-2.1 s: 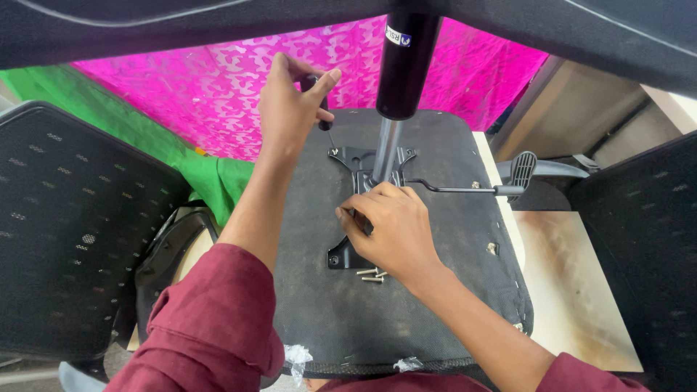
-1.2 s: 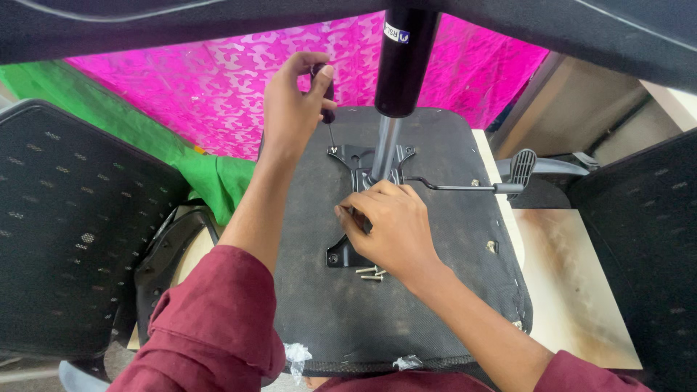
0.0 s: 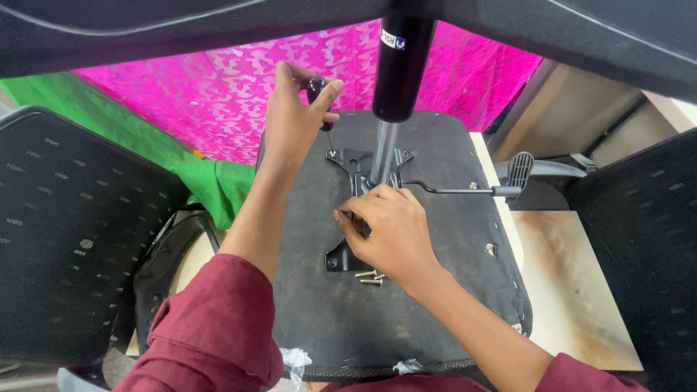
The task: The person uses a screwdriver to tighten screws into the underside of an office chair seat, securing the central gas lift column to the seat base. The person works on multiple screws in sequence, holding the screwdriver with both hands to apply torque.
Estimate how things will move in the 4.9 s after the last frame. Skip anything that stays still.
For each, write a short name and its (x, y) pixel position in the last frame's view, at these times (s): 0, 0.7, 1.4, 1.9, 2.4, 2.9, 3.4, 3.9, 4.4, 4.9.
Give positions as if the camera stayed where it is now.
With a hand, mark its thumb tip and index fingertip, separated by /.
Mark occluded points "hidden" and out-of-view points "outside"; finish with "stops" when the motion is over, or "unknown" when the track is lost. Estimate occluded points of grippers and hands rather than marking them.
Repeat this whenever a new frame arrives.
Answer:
left hand: (337, 77)/(310, 76) (329, 75)/(323, 56) (345, 85)/(314, 67) (338, 80)/(310, 81) (345, 86)/(315, 70) (340, 83)/(313, 70) (340, 87)/(323, 57) (342, 85)/(334, 59) (335, 84)/(328, 58) (337, 88)/(326, 61)

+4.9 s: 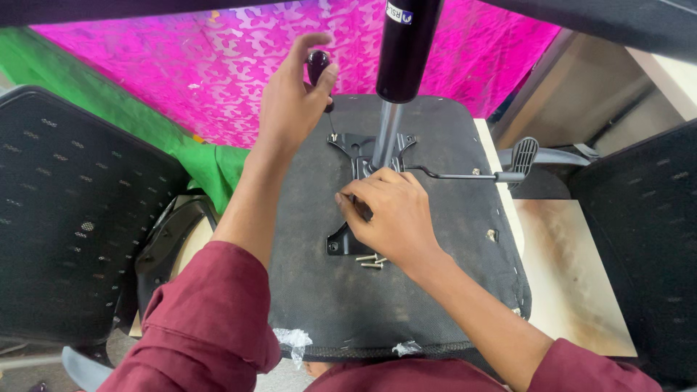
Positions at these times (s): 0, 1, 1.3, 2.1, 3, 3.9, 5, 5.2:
left hand: (336, 71)/(325, 42) (339, 69)/(331, 49) (345, 76)/(318, 57) (344, 79)/(334, 51) (331, 71)/(334, 47) (337, 66)/(320, 54) (323, 60)/(324, 35) (339, 68)/(315, 55)

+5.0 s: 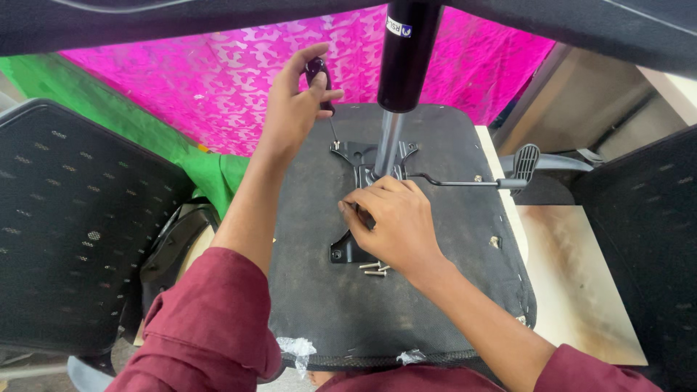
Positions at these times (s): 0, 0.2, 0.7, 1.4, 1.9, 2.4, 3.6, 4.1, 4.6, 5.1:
left hand: (323, 70)/(324, 46) (339, 78)/(316, 65) (335, 76)/(308, 63) (337, 84)/(330, 54) (333, 87)/(330, 51) (340, 95)/(333, 65) (346, 81)/(310, 61) (350, 81)/(310, 57) (347, 82)/(311, 64) (348, 85)/(313, 63)

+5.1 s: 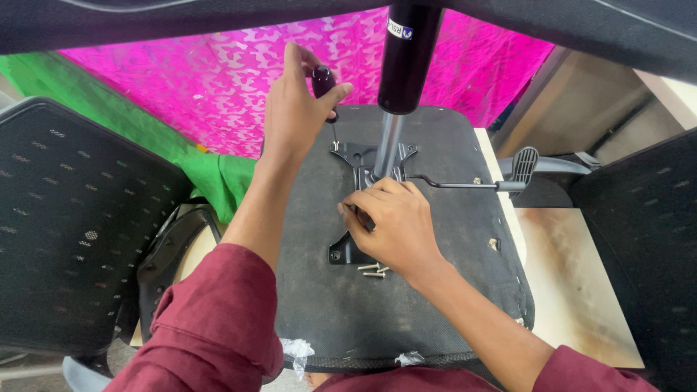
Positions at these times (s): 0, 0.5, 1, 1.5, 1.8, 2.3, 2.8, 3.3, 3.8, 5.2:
left hand: (350, 85)/(315, 62) (349, 78)/(315, 63) (344, 73)/(316, 65) (347, 77)/(314, 63) (340, 69)/(337, 46) (334, 72)/(330, 43) (343, 72)/(339, 45) (343, 73)/(339, 39) (338, 76)/(338, 43) (351, 75)/(335, 61)

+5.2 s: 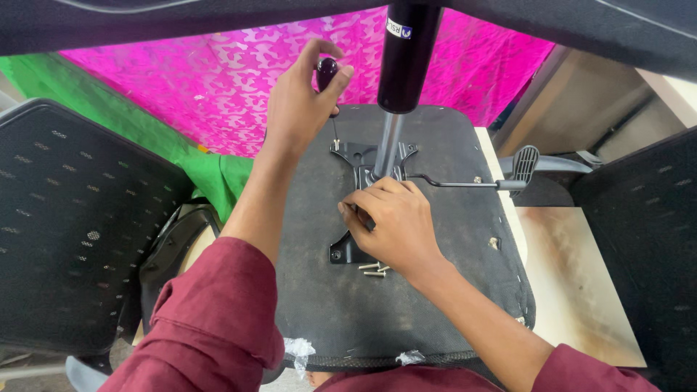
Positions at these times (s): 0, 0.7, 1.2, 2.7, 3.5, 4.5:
black-handled screwdriver: (331, 100) (324, 92) (306, 135) (331, 143) stops
left hand: (349, 74)/(333, 60) (330, 66)/(311, 40) (276, 80)/(288, 75) (334, 138)/(333, 139) (330, 133)/(326, 140) (340, 130)/(339, 134)
right hand: (343, 208)/(348, 209) (344, 204)/(350, 200) (334, 193)/(352, 166) (339, 187)/(354, 198) stops

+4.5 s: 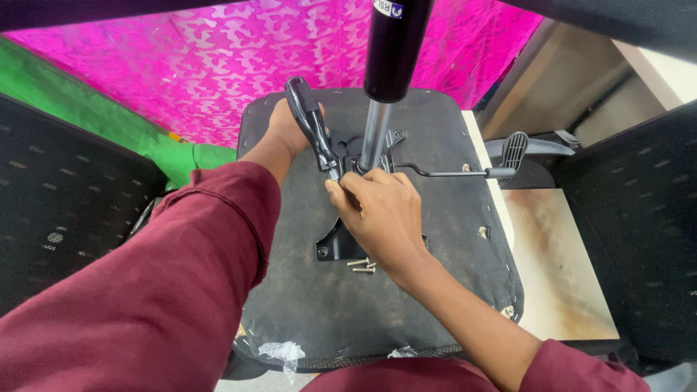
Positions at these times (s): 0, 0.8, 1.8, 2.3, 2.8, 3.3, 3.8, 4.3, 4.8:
black-handled screwdriver: (317, 135) (316, 134) (320, 136) (300, 150) (345, 232) (397, 263) (428, 252) (547, 240) (596, 283)
silver screw: hidden hidden hidden hidden (375, 288) (372, 284) (368, 281) stops
left hand: (326, 121)/(325, 125) (329, 121)/(327, 123) (309, 121)/(304, 125) (346, 264)/(337, 258) (372, 296)/(366, 288) (445, 285)/(434, 258) (463, 268)/(451, 253) (521, 271)/(504, 248) (503, 322)/(503, 308)
right hand: (328, 187)/(348, 199) (328, 187)/(348, 199) (328, 187)/(349, 200) (335, 191)/(349, 204) (403, 251)/(401, 243) (433, 286)/(432, 275) (463, 277)/(458, 250) (537, 239)/(617, 196) (611, 259)/(658, 242)

